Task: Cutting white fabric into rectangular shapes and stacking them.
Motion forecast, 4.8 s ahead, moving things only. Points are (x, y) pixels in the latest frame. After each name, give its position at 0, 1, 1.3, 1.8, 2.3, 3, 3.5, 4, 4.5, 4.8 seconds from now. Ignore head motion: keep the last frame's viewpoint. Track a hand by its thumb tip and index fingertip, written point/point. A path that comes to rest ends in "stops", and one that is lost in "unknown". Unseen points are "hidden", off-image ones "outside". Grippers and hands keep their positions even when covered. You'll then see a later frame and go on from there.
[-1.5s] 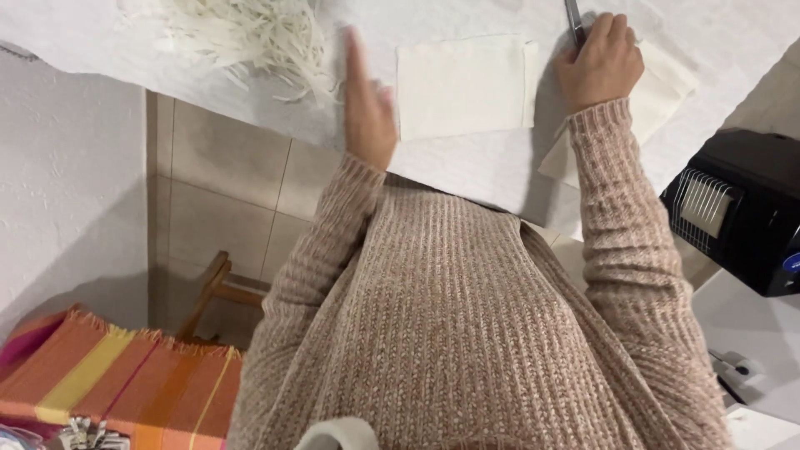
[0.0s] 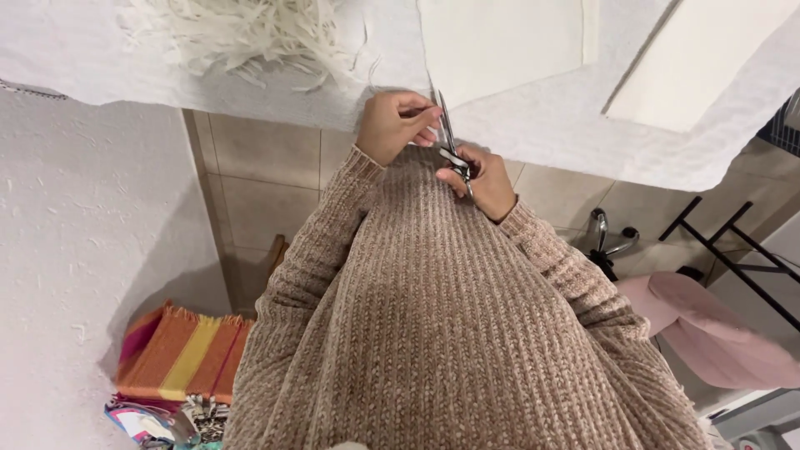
metal scissors: (451, 148) (457, 143) (457, 136) (456, 128) (462, 110) (461, 93) (466, 84) (466, 78) (623, 6) outside
white fabric rectangle: (506, 44) (500, 40) (496, 37) (494, 37) (497, 35) (492, 39) (493, 42) (482, 47) stops
thin white fabric strip: hidden hidden hidden hidden (444, 98) (442, 81) (446, 76) (445, 74) hidden hidden
left hand: (438, 111)/(434, 107) (438, 116)/(439, 113) (438, 118)/(441, 115) (440, 121)/(442, 118) (445, 122)/(444, 120) (441, 127)/(443, 122) (442, 132)/(445, 127) (442, 126)/(445, 118) (410, 103)/(402, 73) (359, 82)/(358, 79)
right hand: (436, 172)/(448, 170) (437, 164)/(455, 171) (438, 155)/(456, 161) (435, 149)/(456, 157) (439, 132)/(460, 142) (435, 116)/(459, 131) (439, 108)/(462, 120) (436, 103)/(458, 115) outside/(613, 6) outside

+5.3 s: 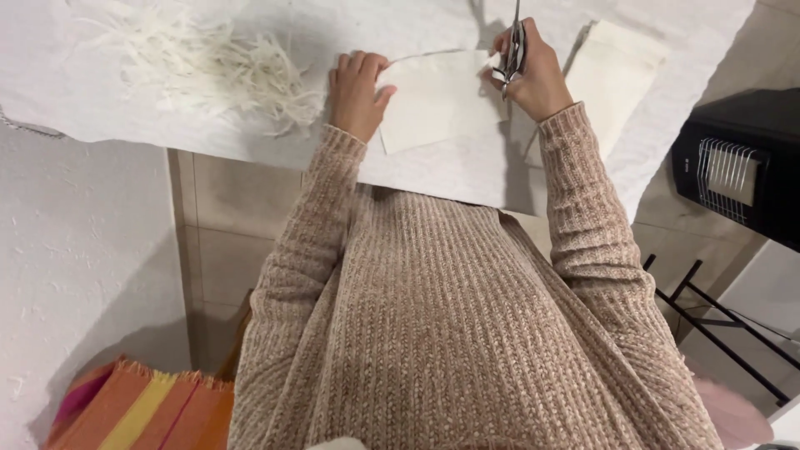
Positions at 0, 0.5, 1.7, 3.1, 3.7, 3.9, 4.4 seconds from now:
metal scissors: (515, 44) (460, 161) (441, 163) (436, 166) (436, 160) (437, 159) (429, 150)
white fabric rectangle: (438, 99) (448, 69) (401, 68) (417, 72) stops
left hand: (392, 87)/(386, 67) (374, 48)/(388, 48) (367, 122)/(379, 117) (407, 138)/(408, 137) stops
right hand: (478, 76)/(498, 42) (442, 148)/(454, 139) (435, 184)/(440, 181) (421, 184)/(430, 176) (422, 175)/(432, 170) (424, 177)/(434, 170) (413, 165)/(422, 160)

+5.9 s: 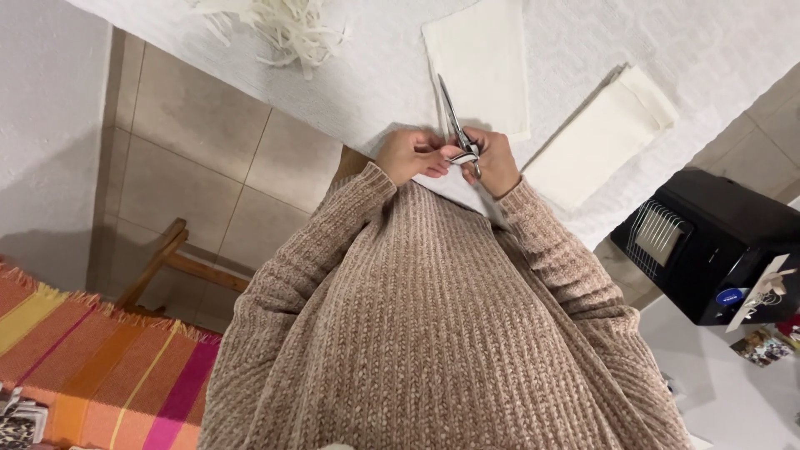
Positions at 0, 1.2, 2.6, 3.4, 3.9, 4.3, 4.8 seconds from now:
metal scissors: (460, 132) (451, 98) (604, 46) stops
white fabric rectangle: (480, 72) (484, 68) (475, 66) outside hidden hidden hidden
left hand: (447, 151)/(444, 147) (445, 164)/(445, 158) (460, 20)/(453, 4) outside outside outside outside
right hand: (443, 146)/(453, 146) (431, 110)/(442, 111) (503, 113)/(516, 97) outside outside (543, 4)/outside outside

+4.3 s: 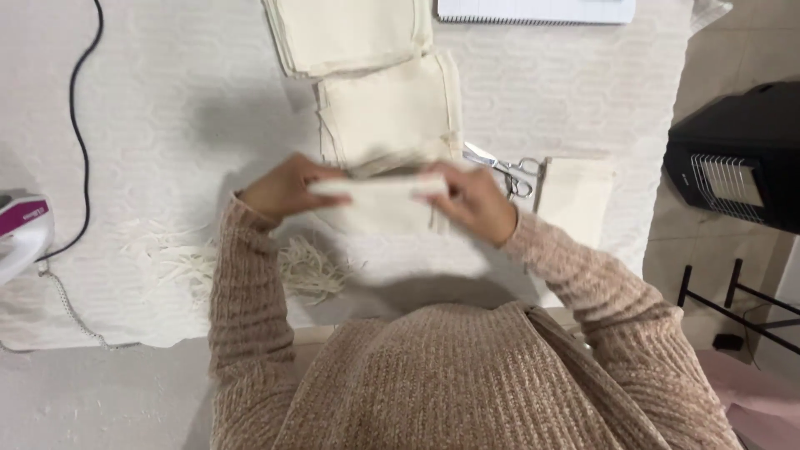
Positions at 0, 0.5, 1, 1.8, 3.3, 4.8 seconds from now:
small bundle of white fabric rectangles: (379, 198) (393, 106) (397, 116) (449, 153) (288, 353) (333, 362)
left hand: (347, 207)/(356, 186) (349, 128)/(382, 124) (373, 170)/(386, 131) (414, 153)/(405, 175) (262, 345)/(270, 299) (308, 285)/(359, 266)
right hand: (422, 196)/(415, 174) (448, 111)/(446, 110) (465, 127)/(452, 123) (478, 156)/(478, 127) (334, 226)/(338, 227) (407, 258)/(415, 238)

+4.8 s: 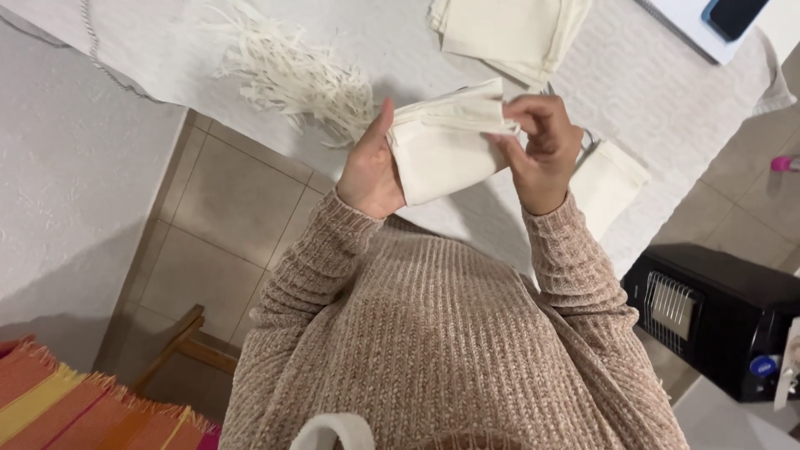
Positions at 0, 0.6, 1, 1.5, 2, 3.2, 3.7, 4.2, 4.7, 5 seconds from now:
small bundle of white fabric rectangles: (448, 144) (489, 126) (502, 146) (498, 124) (498, 124) (498, 124) (498, 124) (498, 124) (495, 132) (481, 137)
few white fabric rectangles: hidden (512, 233) (537, 239) (507, 211) (511, 175) (490, 151) (471, 204) (445, 158) stops
left hand: (384, 92)/(450, 99) (419, 98)/(463, 85) (464, 139)/(484, 109) (505, 172)/(518, 164) (489, 136)/(461, 159) (483, 125)/(468, 148) (453, 220)/(465, 219) (426, 119)/(419, 113) (421, 130)/(425, 119) (423, 132)/(426, 130)
right hand: (491, 120)/(510, 102) (531, 211)/(536, 197) (561, 224)/(562, 211) (533, 203)/(552, 187) (572, 177)/(589, 183) (469, 191)/(474, 197) (477, 225)/(481, 208) (472, 175)/(483, 163) (475, 183)/(484, 173) (475, 184)/(485, 174)

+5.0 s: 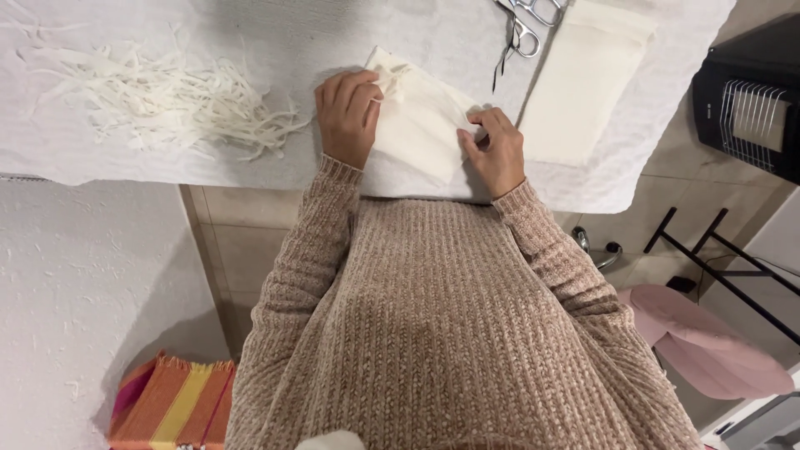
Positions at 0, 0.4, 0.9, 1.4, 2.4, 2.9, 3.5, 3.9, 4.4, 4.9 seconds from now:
small bundle of white fabric rectangles: (421, 116) (414, 127) (433, 145) (433, 145) (433, 145) (421, 138) (365, 114) (423, 114) (386, 54) outside
left hand: (380, 91)/(379, 91) (387, 98)/(371, 80) (394, 108)/(375, 63) (382, 14)/outside outside (386, 109)/(368, 92) (367, 118)/(357, 89) (382, 121)/(344, 63) (319, 50)/(331, 42) outside
right hand: (462, 130)/(469, 116) (435, 109)/(461, 74) outside outside outside (408, 107)/(403, 46) (415, 100)/(402, 84) (424, 116)/(417, 86) (449, 10)/outside outside

